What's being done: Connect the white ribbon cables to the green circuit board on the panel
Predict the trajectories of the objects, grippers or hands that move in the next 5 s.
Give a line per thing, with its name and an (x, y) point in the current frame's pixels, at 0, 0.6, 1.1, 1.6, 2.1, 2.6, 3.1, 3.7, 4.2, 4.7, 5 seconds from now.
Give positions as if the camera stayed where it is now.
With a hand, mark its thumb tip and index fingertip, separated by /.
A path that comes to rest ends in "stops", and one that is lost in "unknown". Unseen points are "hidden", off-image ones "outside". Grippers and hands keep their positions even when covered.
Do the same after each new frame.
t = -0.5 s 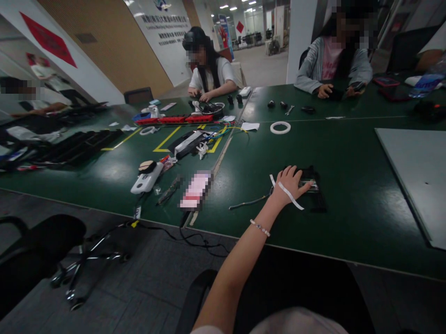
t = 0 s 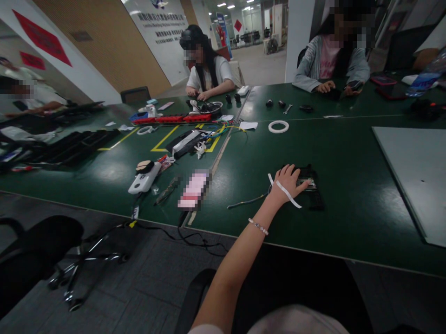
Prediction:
grey flat panel: (418, 174) (418, 174) (418, 174) (418, 174) (418, 174) (418, 174) (412, 177) (404, 179) (403, 178) (393, 180) (390, 180)
white ribbon strip: hidden (354, 172) (294, 182) (291, 182) (293, 185) stops
left hand: (310, 182)/(300, 170) (310, 182)/(301, 170) (303, 186)/(299, 173) (302, 183)/(300, 171) (308, 187)/(301, 169) (310, 195)/(307, 174) (310, 193)/(309, 177) (309, 194)/(311, 177) (310, 192)/(310, 179) (311, 196)/(305, 177) (311, 197)/(303, 179)

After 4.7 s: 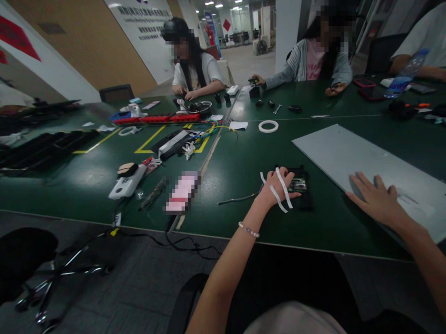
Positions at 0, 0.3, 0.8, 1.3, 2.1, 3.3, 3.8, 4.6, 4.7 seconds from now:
grey flat panel: (373, 176) (369, 177) (363, 177) (333, 181) (308, 182) (302, 179) stops
green circuit board in black frame: (295, 184) (295, 184) (294, 181) (292, 180) (295, 174) (288, 171) stops
white ribbon strip: (263, 177) (260, 181) (259, 176) (255, 173) (265, 168) (264, 178) stops
white ribbon strip: (277, 198) (277, 198) (274, 197) (267, 195) (277, 185) (246, 175) (248, 174) (244, 176) (245, 176)
white ribbon strip: (285, 188) (284, 188) (281, 185) (276, 184) (285, 176) (250, 165) (250, 163) (247, 167) (248, 167)
left hand: (300, 194)/(294, 176) (300, 196)/(292, 178) (299, 193)/(292, 174) (296, 195)/(289, 174) (300, 187)/(296, 170) (262, 168)/(264, 163) (262, 166)/(264, 164) (263, 169)/(262, 168) (262, 170)/(262, 169)

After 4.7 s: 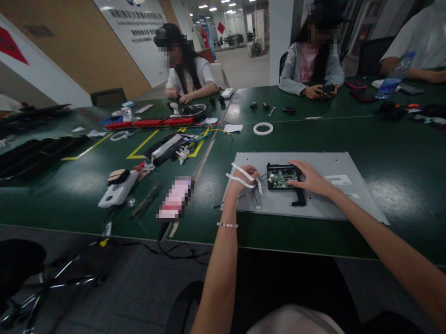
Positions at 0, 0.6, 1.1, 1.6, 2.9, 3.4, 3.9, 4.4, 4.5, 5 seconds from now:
white ribbon strip: (259, 185) (260, 189) (259, 186) (262, 179) (285, 163) (299, 162) (299, 163) (298, 166) stops
white ribbon strip: (240, 181) (239, 191) (245, 203) (245, 193) (242, 197) (263, 173) (263, 179) (263, 181) (263, 182) (259, 180)
white ribbon strip: (242, 172) (241, 180) (245, 189) (247, 182) (244, 186) (269, 163) (267, 168) (267, 169) (268, 169) (264, 169)
left hand: (257, 174)/(257, 173) (259, 180)/(256, 178) (253, 192)/(256, 187) (255, 185)/(257, 183) (255, 187)/(257, 184) (292, 163)/(291, 162) (293, 167)/(292, 172) (293, 169)/(291, 173) stops
right hand: (290, 183)/(288, 162) (291, 185)/(289, 164) (292, 184)/(291, 163) (296, 181)/(295, 162) (294, 164)/(293, 164) (306, 163)/(304, 162) (304, 163)/(303, 163) (300, 167)/(295, 165) (297, 169)/(295, 169) (301, 168)/(299, 170)

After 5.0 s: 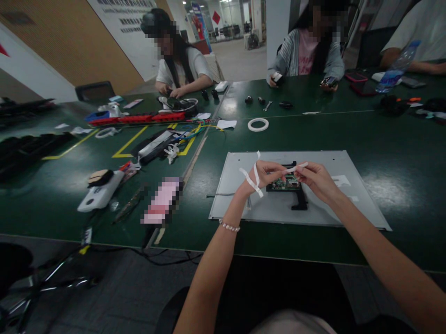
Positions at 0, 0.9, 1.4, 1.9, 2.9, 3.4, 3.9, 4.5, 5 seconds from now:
white ribbon strip: (295, 168) (285, 167) (286, 170) (283, 169) (292, 164) (296, 168) (297, 169) (298, 163) (290, 166)
white ribbon strip: (252, 183) (253, 182) (253, 179) (255, 179) (271, 187) (274, 187) (274, 186) (273, 186) (260, 180)
white ribbon strip: (256, 171) (257, 169) (256, 167) (256, 167) (275, 175) (280, 177) (279, 177) (278, 176) (264, 167)
left hand: (288, 173)/(289, 175) (282, 172)/(287, 162) (279, 166)/(279, 162) (275, 163)/(274, 161) (287, 167)/(290, 159) (293, 173)/(292, 165) (292, 173)/(291, 165) (288, 173)/(287, 158) (283, 155)/(287, 158)
right hand: (297, 170)/(295, 171) (300, 168)/(297, 166) (294, 171)/(294, 164) (293, 170)/(296, 164) (302, 169)/(300, 167) (304, 170)/(301, 167) (307, 174)/(304, 169) (308, 166)/(308, 161) (301, 169)/(299, 165)

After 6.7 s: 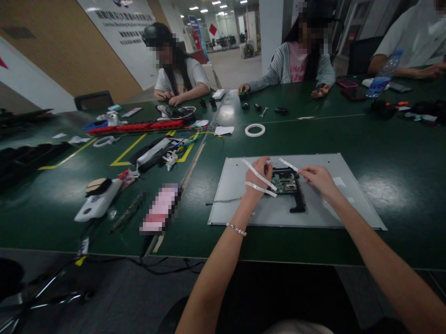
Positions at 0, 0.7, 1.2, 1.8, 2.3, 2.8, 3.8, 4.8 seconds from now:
white ribbon strip: (289, 164) (291, 169) (291, 170) (290, 173) (287, 174) (279, 173) hidden hidden
white ribbon strip: (261, 189) (267, 193) (267, 193) (265, 193) (262, 191) (258, 193) hidden (164, 170)
white ribbon strip: (259, 174) (270, 180) (269, 179) (268, 180) (265, 178) (258, 179) hidden (162, 164)
left hand: (270, 165)/(271, 161) (282, 174)/(283, 164) (281, 171)/(283, 169) (289, 178)/(291, 170) (284, 174)/(287, 171) (275, 170)/(276, 170) unknown
right hand: (298, 171)/(298, 175) (300, 172)/(301, 176) (295, 173)/(296, 175) (294, 174)/(293, 176) (293, 176)/(293, 178) (292, 178)/(289, 178) (290, 176)/(288, 180) (289, 179)/(287, 182)

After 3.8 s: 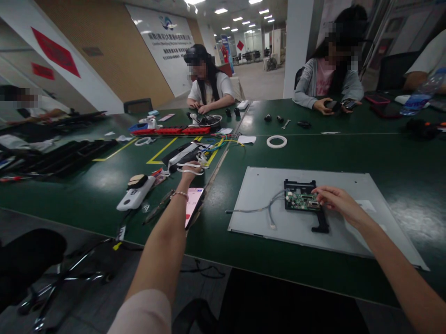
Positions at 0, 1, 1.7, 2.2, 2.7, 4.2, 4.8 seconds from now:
white ribbon strip: hidden (194, 171) (197, 173) (199, 174) (219, 178) (293, 202) (293, 201)
white ribbon strip: hidden (194, 165) (197, 166) (199, 167) (219, 165) (318, 186) (318, 189)
right hand: (316, 191)/(313, 194) (316, 194)/(312, 196) (317, 195)/(312, 196) (317, 196)/(312, 197) (324, 189)/(318, 188) (325, 191)/(322, 197) (325, 198)/(335, 204)

